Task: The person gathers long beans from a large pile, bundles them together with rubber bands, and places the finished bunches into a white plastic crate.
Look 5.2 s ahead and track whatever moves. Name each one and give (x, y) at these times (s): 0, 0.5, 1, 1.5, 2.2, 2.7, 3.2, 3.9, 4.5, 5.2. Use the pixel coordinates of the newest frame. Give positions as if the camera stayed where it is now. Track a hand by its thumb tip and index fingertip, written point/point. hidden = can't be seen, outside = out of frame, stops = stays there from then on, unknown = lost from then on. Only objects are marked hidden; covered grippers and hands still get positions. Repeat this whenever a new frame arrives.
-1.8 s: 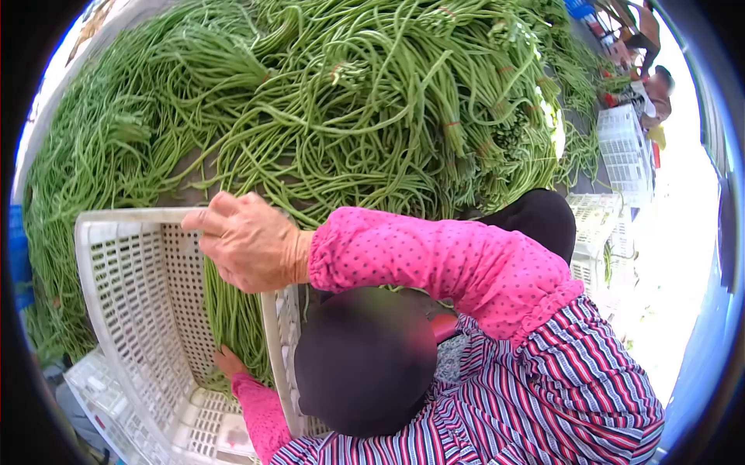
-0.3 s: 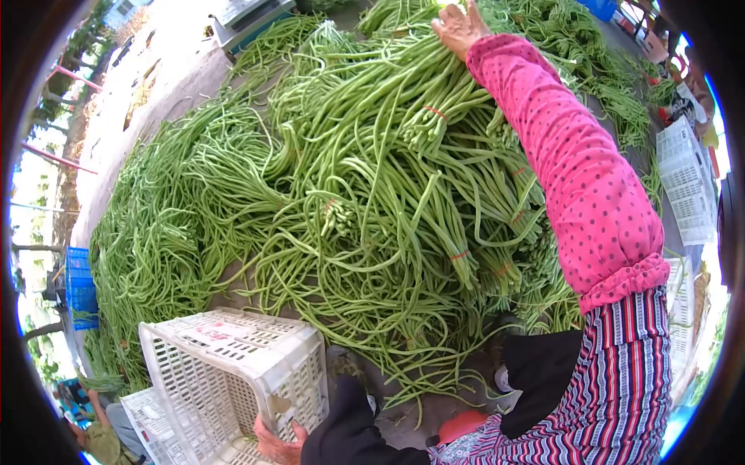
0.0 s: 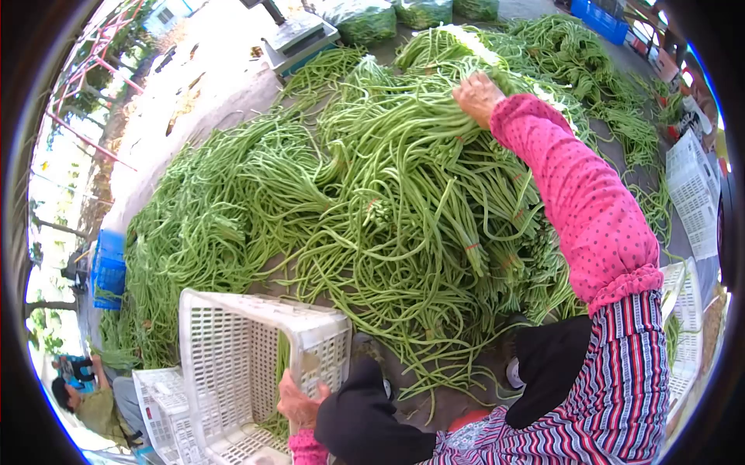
white plastic crate: (262, 378) (258, 417) (246, 410) stops
rubber-banded bundle of long beans: (425, 116) (456, 282) outside (417, 393) (425, 357) (416, 354) (424, 372) (422, 361) (414, 353) (350, 322)
handful of loose long beans: hidden hidden hidden hidden hidden hidden hidden hidden (452, 392) (547, 388)
left hand: (320, 387)/(286, 371) (318, 382)/(296, 362) outside/(504, 464) (378, 356)/(390, 343) (375, 315)/(383, 297) (362, 310)/(383, 294) (356, 308)/(390, 293) (365, 293)/(392, 284) (355, 289)/(378, 282) (299, 300)/(317, 284)
right hand: (479, 107)/(467, 93) (490, 331)/(494, 305) outside (438, 421)/(428, 364) (473, 349)/(471, 336) (464, 345)/(460, 343) (467, 352)/(467, 373) (471, 362)/(482, 386) (456, 394)/(469, 412) (545, 372)/(529, 386)

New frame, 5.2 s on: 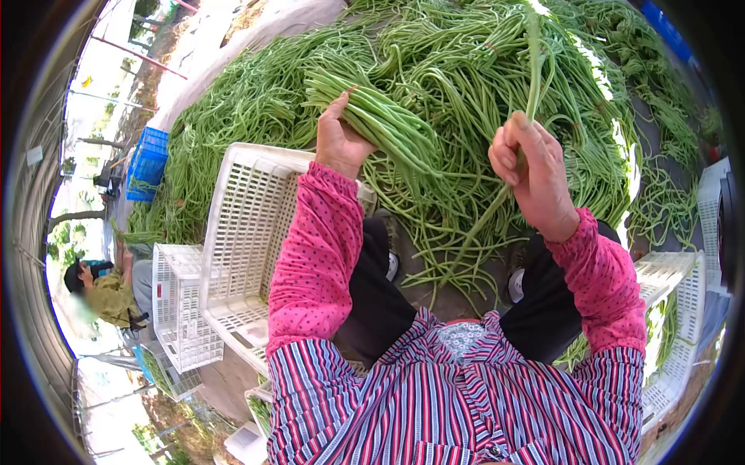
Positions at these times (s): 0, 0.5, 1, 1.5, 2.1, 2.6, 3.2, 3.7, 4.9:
rubber-banded bundle of long beans: (378, 122) (410, 111) (397, 125) (394, 122) (416, 129) (420, 140) (427, 147) (425, 139) (433, 147)
handful of loose long beans: (524, 145) (443, 118) (424, 173) (521, 132) (485, 126) (491, 124) (489, 134) (484, 130) (480, 143)
left hand: (345, 93)/(360, 86) (391, 103)/(404, 84) (386, 91)/(379, 90) (349, 85)/(365, 76) (370, 84)/(394, 71) (378, 89)/(402, 84) (387, 95)/(412, 92) (395, 97)/(411, 94) (397, 102)/(414, 100)
right hand: (515, 114)/(509, 143) (423, 121)/(430, 115) (414, 182)/(418, 201) (506, 110)/(501, 134) (459, 137)/(458, 133) (472, 127)/(472, 136) (458, 140)/(458, 144) (458, 144)/(463, 142) (460, 141)/(459, 156)

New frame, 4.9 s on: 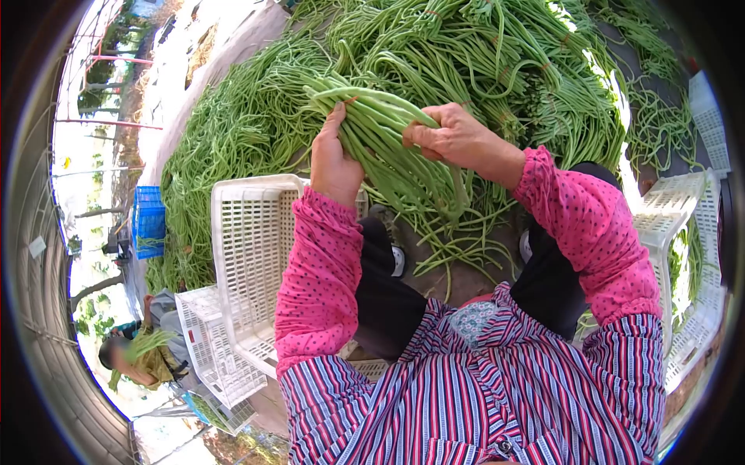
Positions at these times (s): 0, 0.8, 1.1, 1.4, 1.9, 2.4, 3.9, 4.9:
rubber-banded bundle of long beans: (384, 142) (377, 127) (371, 123) (376, 136) (352, 140) (367, 128) (362, 134) (351, 123)
handful of loose long beans: (428, 123) (429, 115) (427, 111) (418, 122) (489, 120) (422, 115) (451, 123) (459, 89)
left hand: (337, 106)/(354, 98) (326, 96)/(350, 80) (323, 102)/(339, 87) (325, 105)/(340, 94) (284, 118)/(301, 104) (324, 102)/(340, 90) (299, 101)/(320, 96) (271, 106)/(300, 83)
right hand: (404, 129)/(411, 144) (406, 127)/(413, 127) (414, 121)/(420, 116) (404, 133)/(410, 127) (472, 78)/(460, 97) (399, 131)/(393, 125) (432, 147)/(425, 146) (428, 90)/(434, 106)

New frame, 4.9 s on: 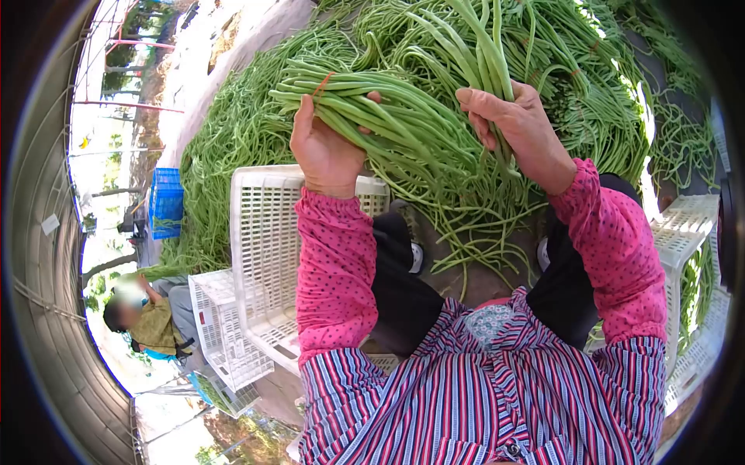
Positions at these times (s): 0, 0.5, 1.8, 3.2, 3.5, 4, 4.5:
rubber-banded bundle of long beans: (382, 119) (399, 106) (418, 135) (364, 133) (401, 112) (398, 141) (368, 147)
handful of loose long beans: (495, 93) (462, 92) (464, 100) (489, 117) (447, 107) (456, 122) (478, 147)
left hand: (300, 97)/(331, 74) (350, 88)/(382, 67) (417, 123)/(413, 100) (315, 94)/(324, 94) (380, 78)/(379, 72) (384, 94)/(387, 90) (309, 101)/(319, 106)
right hand: (464, 92)/(468, 108) (433, 110)/(431, 104) (436, 117)/(436, 118) (461, 126)/(464, 124) (418, 129)/(415, 114) (429, 146)/(434, 141) (464, 165)/(466, 165)

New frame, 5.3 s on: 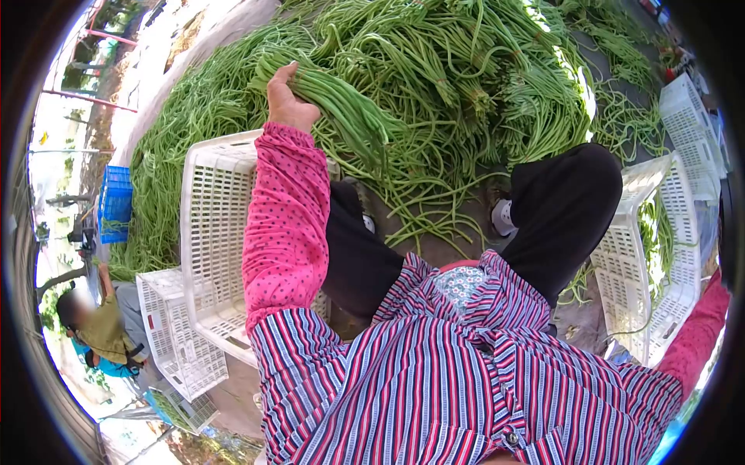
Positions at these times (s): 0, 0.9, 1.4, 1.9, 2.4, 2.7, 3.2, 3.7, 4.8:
rubber-banded bundle of long beans: (338, 105) (357, 75) (358, 102) (339, 81) (369, 74) (395, 81) (366, 85) (397, 55) (364, 72)
few loose long beans: hidden hidden hidden hidden (419, 158) (454, 176) (551, 166) (449, 97) (429, 93)
left hand: (293, 62)/(301, 63) (272, 10)/(298, 13) (277, 33)/(295, 38) (277, 20)/(294, 24) (321, 19)/(329, 26) (353, 15)/(359, 26) (301, 21)/(318, 28) outside (295, 25)/(309, 32)

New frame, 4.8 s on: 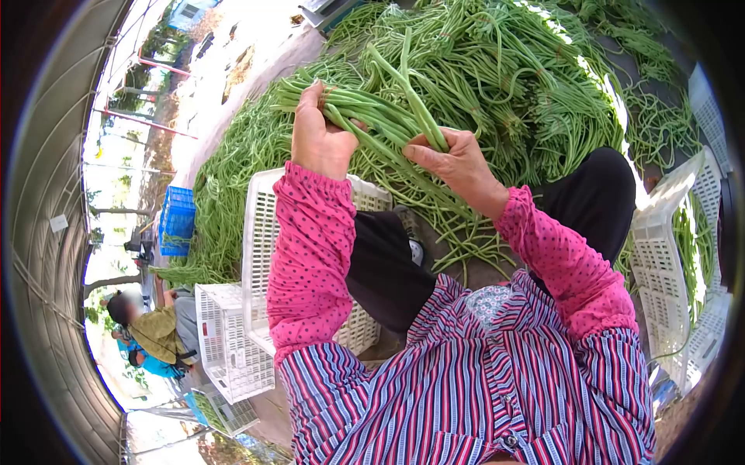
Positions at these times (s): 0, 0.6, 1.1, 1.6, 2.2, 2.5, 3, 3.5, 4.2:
rubber-banded bundle of long beans: (375, 119) (371, 118) (358, 128) (338, 125) (329, 106) (348, 108) (332, 110) (356, 126) (382, 139)
few loose long beans: (431, 130) (424, 127) (609, 104) hidden hidden hidden hidden hidden hidden
left hand: (315, 83)/(327, 88) (324, 79)/(335, 88) (293, 87)/(304, 97) (291, 92)/(302, 93) (290, 57)/(311, 49) (275, 48)/(302, 40) (256, 66)/(296, 51) (284, 58)/(313, 59) (346, 75)/(356, 52)
right hand: (407, 153)/(406, 151) (402, 140)/(400, 138) (623, 60)/(609, 51) unknown

